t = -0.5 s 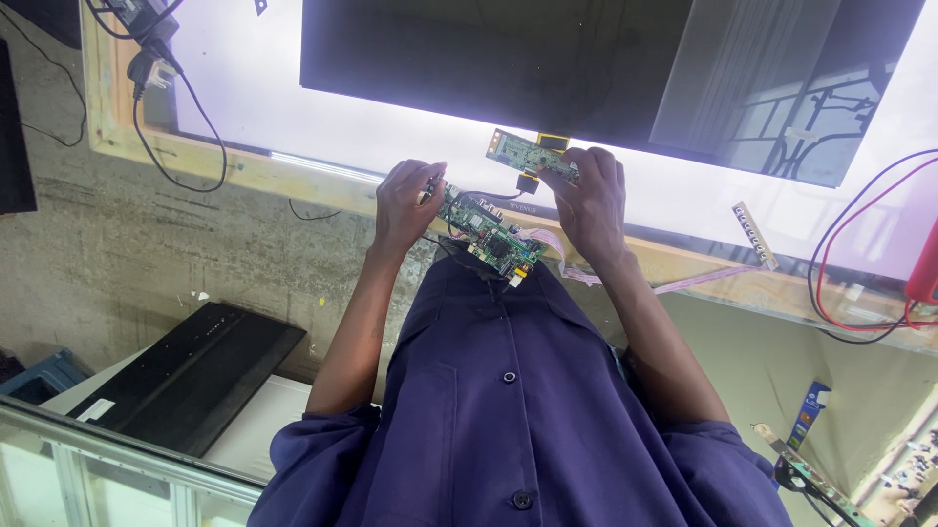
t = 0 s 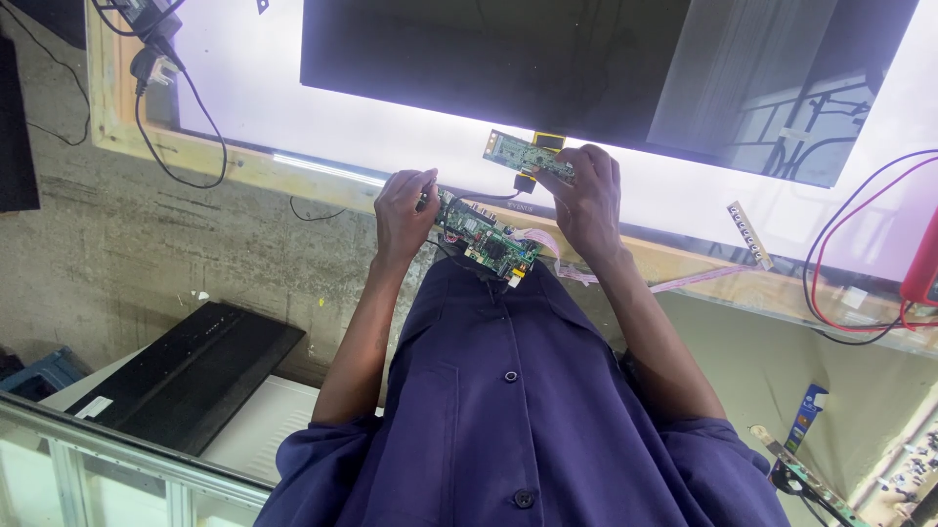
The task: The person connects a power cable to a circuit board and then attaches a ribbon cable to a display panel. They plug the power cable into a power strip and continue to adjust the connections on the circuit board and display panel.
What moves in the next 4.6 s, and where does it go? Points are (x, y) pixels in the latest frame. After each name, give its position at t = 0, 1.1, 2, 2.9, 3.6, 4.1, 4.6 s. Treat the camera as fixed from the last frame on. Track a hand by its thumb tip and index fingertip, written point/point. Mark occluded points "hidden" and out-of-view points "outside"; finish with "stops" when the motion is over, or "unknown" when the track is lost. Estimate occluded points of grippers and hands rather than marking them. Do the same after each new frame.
large green circuit board: (485, 237) (485, 239) (500, 248) (520, 247) stops
thin black power cable: hidden (500, 290) (513, 300) (542, 301) (544, 288) (544, 285) (561, 287)
left hand: (432, 187)/(435, 173) (431, 186)/(434, 171) (442, 208)/(448, 198) (500, 192)/(523, 161) (508, 205)/(524, 165) (519, 220)/(523, 163) (519, 221)/(520, 165)
right hand: (556, 182)/(536, 178) (509, 301)/(495, 293) (525, 309)/(515, 316) (558, 300)/(544, 310) (559, 292)/(545, 299) (558, 290)/(547, 293) (584, 272)/(589, 279)

